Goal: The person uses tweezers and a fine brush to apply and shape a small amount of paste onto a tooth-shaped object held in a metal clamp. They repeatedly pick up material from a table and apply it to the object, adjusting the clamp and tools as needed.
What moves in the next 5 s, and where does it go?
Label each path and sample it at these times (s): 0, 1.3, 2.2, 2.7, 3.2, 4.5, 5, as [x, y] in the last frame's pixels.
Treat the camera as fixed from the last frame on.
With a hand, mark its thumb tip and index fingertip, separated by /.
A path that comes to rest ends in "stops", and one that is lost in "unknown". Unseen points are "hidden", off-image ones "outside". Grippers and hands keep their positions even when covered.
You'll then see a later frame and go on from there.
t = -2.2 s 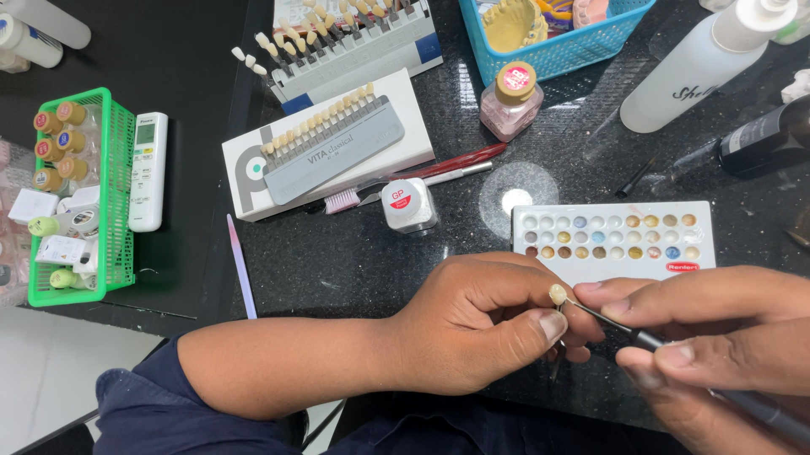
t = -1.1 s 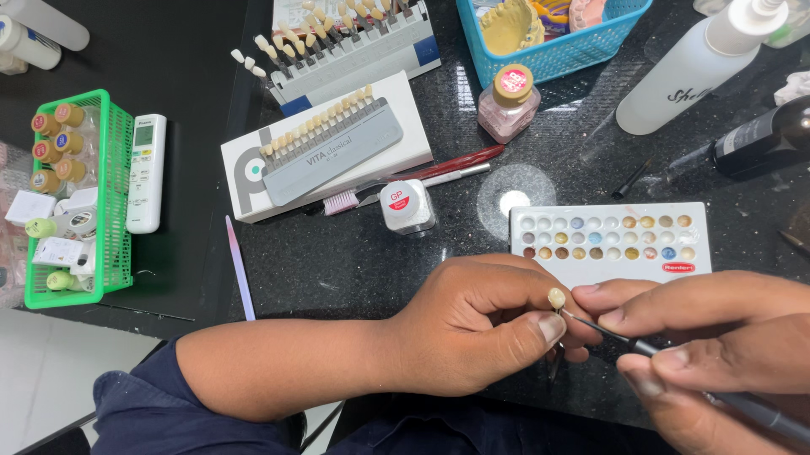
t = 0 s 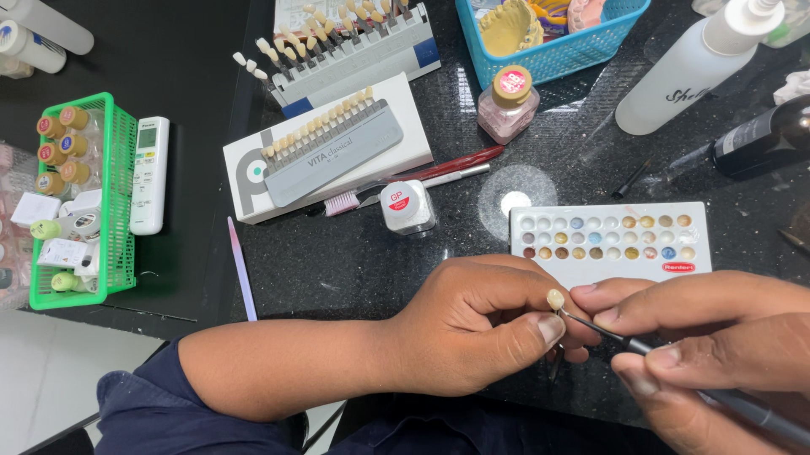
ivory dental crown: [556, 298] [564, 303] [571, 306] [569, 305] [571, 306] [559, 304] [554, 288]
right hand: [639, 356]/[665, 341] [652, 362]/[677, 351] [650, 353]/[675, 345] [637, 359]/[657, 349] [640, 360]/[664, 348] [647, 375]/[675, 360] [609, 322]/[577, 288]

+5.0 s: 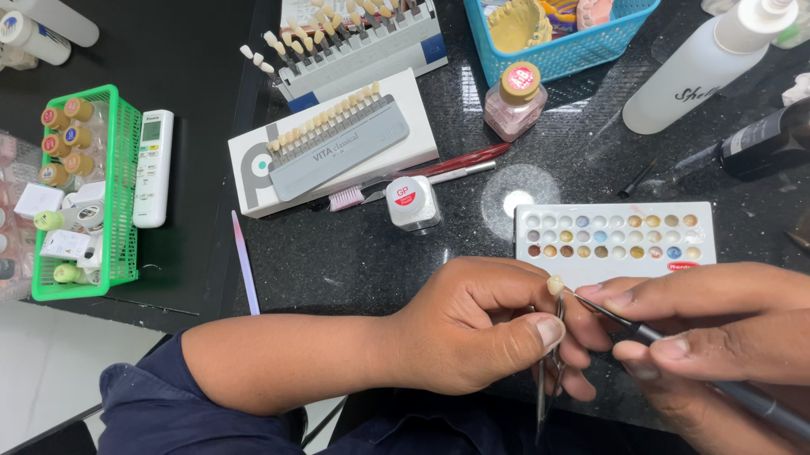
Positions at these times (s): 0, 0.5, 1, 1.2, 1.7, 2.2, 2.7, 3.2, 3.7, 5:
ivory dental crown: [556, 284] [562, 279] [564, 280] [566, 282] [560, 287] [561, 291] [562, 293] [562, 295] stops
left hand: [551, 324]/[570, 353] [545, 324]/[557, 356] [549, 323]/[562, 356] [548, 327]/[562, 358] [548, 327]/[556, 365] [548, 327]/[554, 367] [546, 330]/[560, 367] stops
right hand: [610, 319]/[578, 285] [644, 338]/[647, 313] [644, 339]/[669, 331] [648, 339]/[673, 343] [616, 322]/[618, 307] [654, 344]/[675, 343] [644, 346]/[661, 343] [644, 344]/[660, 336] [647, 340]/[666, 333] [647, 347]/[637, 326]

